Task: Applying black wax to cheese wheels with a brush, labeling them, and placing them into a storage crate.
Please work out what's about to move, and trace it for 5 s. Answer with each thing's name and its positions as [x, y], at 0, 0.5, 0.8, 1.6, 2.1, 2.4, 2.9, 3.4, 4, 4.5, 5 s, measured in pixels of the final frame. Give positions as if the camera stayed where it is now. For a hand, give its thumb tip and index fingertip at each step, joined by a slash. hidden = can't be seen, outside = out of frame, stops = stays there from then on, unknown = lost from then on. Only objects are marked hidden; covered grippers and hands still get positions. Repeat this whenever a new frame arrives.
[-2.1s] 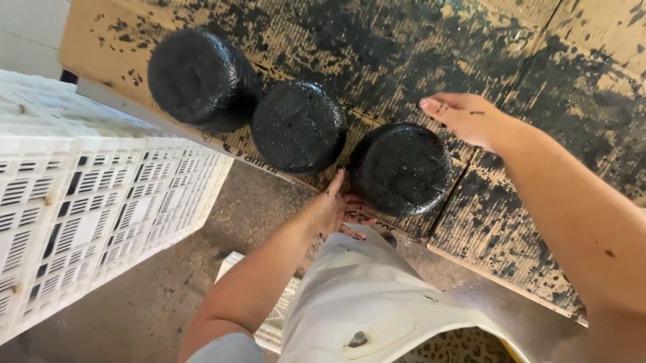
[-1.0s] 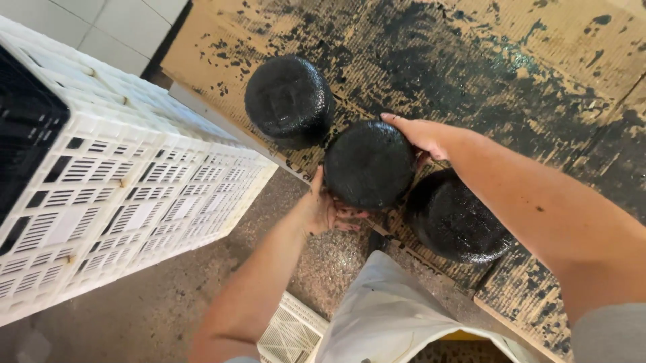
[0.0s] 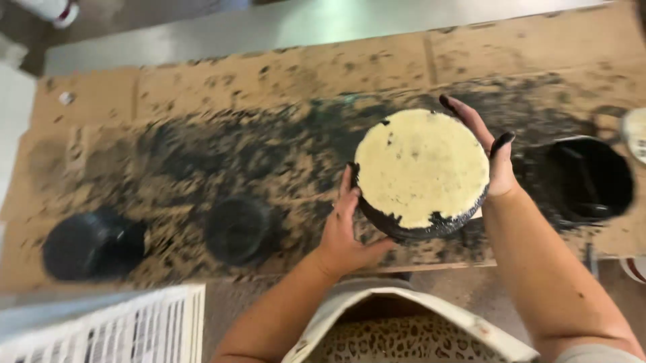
large black-waxed cheese wheel: [421, 173] [507, 157] [498, 156] [504, 154] stops
small black paint roller: [585, 227] [585, 227] [589, 223] [597, 213] [613, 183] [589, 184] [617, 195] [617, 158] [593, 146] [595, 167] [580, 173]
left hand: [396, 244]/[354, 187] [478, 218]/[449, 174] [486, 216]/[432, 157] [430, 253]/[396, 219] [414, 264]/[379, 238] [407, 265]/[374, 239] [392, 259]/[364, 231] [384, 255]/[359, 226] [370, 253]/[350, 225] [365, 249]/[347, 220] [368, 254]/[353, 224]
right hand: [512, 133]/[438, 98] [585, 117]/[517, 96] [617, 121]/[594, 109] [621, 249]/[617, 242] [641, 204]/[633, 201] [609, 206]/[605, 206] [636, 220]/[627, 216] outside [640, 167]/[630, 169] [639, 197]/[627, 194] [621, 206]/[605, 198]

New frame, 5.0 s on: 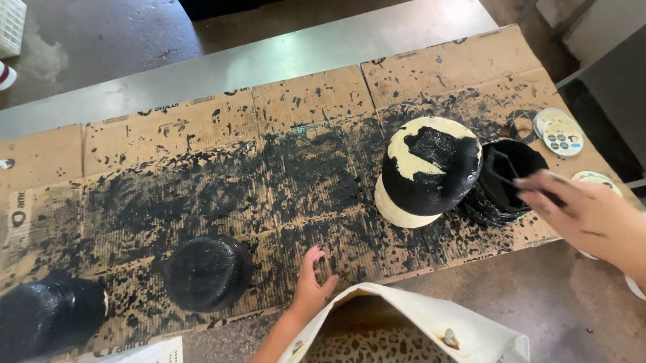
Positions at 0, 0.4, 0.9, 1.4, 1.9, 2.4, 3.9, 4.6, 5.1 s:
small black paint roller: [493, 171] [455, 147] [440, 118] [425, 109] [407, 121] [444, 142] [459, 136] [446, 105] [454, 111]
left hand: [335, 275]/[317, 247] [332, 273]/[313, 246] [331, 273]/[311, 248] [345, 261]/[323, 242] [357, 255]/[335, 235] [350, 261]/[329, 238] [378, 252]/[358, 228] [388, 258]/[356, 240] [394, 257]/[362, 242]
right hand: [526, 195]/[515, 189] [489, 157]/[487, 158] [472, 115]/[469, 106] [459, 96]/[453, 104] [436, 117]/[431, 117] [481, 149]/[477, 148] [505, 148]/[490, 143] [483, 107]/[470, 109] [494, 116]/[482, 118]

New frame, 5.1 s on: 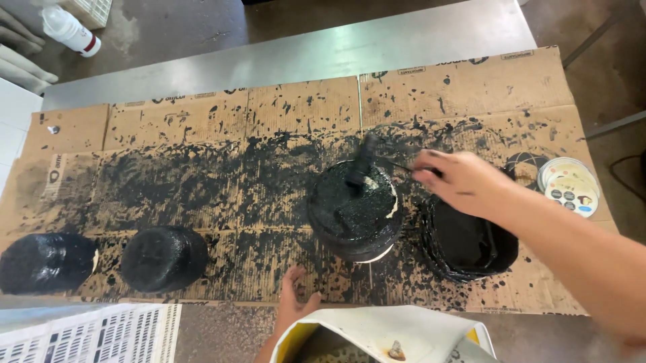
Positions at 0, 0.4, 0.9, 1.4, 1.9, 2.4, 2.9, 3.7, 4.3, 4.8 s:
small black paint roller: [384, 161] [380, 159] [418, 198] [414, 213] [415, 242] [342, 160] [423, 172] [412, 224] [430, 255] [482, 274]
left hand: [317, 290]/[296, 266] [316, 292]/[295, 264] [308, 294]/[290, 265] [302, 295]/[288, 265] [295, 296]/[284, 264] [287, 290]/[274, 265] [295, 283]/[283, 258] [289, 281]/[284, 250] [289, 282]/[289, 251] [294, 207]/[306, 200]
right hand: [420, 176]/[417, 173] [416, 178]/[413, 172] [448, 234]/[443, 227] [444, 247]/[441, 235] [440, 265]/[433, 259] [369, 152]/[373, 147] [466, 177]/[461, 176] [461, 256]/[454, 233] [472, 300]/[473, 277] [479, 303]/[492, 296]

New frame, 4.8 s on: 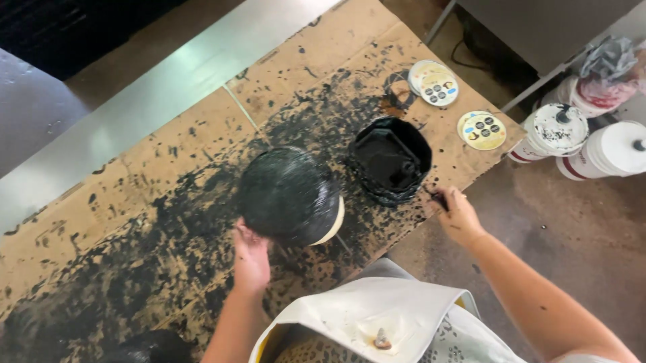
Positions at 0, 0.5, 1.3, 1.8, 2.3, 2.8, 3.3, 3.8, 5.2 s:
large black-waxed cheese wheel: [289, 197] [292, 184] [294, 173] [293, 179] [285, 181] [287, 184] [287, 184] [287, 184] [286, 201]
round printed cheese label: [438, 87] [438, 87] hidden hidden [275, 147] [271, 167] [277, 172] [274, 174] [274, 197]
left hand: [237, 231]/[245, 218] [275, 181]/[284, 168] [217, 219]/[244, 205] [222, 212]/[250, 199] [223, 236]/[245, 213] [222, 280]/[244, 248] [221, 304]/[242, 264] [222, 302]/[243, 263] [228, 246]/[252, 231]

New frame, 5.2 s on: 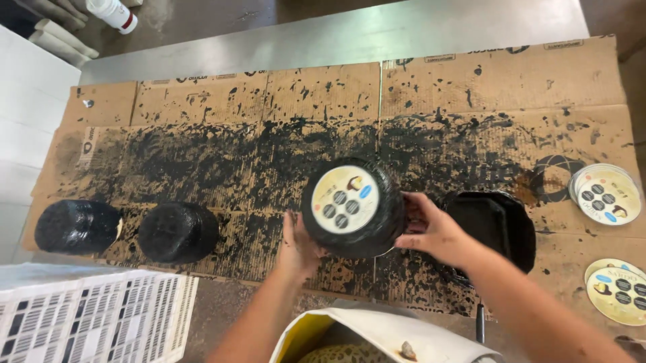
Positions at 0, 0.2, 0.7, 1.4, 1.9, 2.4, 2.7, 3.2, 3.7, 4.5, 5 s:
large black-waxed cheese wheel: [353, 208] [342, 232] [282, 272] [44, 362] outside outside outside outside outside outside hidden
round printed cheese label: [345, 200] [315, 239] [257, 285] [26, 362] outside outside outside outside outside outside hidden
left hand: [283, 209]/[311, 208] [275, 215]/[311, 212] [220, 275]/[260, 253] outside outside outside outside outside outside outside outside
right hand: [397, 252]/[402, 200] [381, 271]/[396, 212] [324, 303]/[330, 239] [128, 334]/[125, 296] outside outside outside outside outside outside outside/[5, 226]

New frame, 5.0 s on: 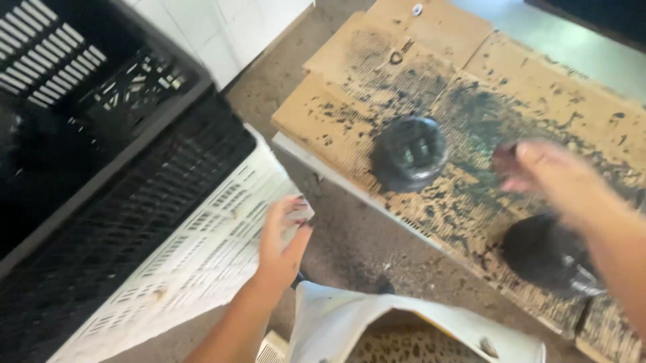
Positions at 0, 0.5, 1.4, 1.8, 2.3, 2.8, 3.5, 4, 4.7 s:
smaller black-waxed cheese wheel: [409, 153] [407, 158] [442, 228] [446, 231] [572, 262] outside outside outside outside
left hand: [303, 226]/[296, 201] [384, 128]/[374, 145] [417, 186]/[421, 205] [426, 188]/[424, 200] [608, 255]/[586, 202] outside outside outside outside
right hand: [511, 151]/[495, 155] [436, 156]/[454, 134] [503, 206]/[501, 210] [493, 240]/[495, 238] [642, 331]/outside outside outside outside outside

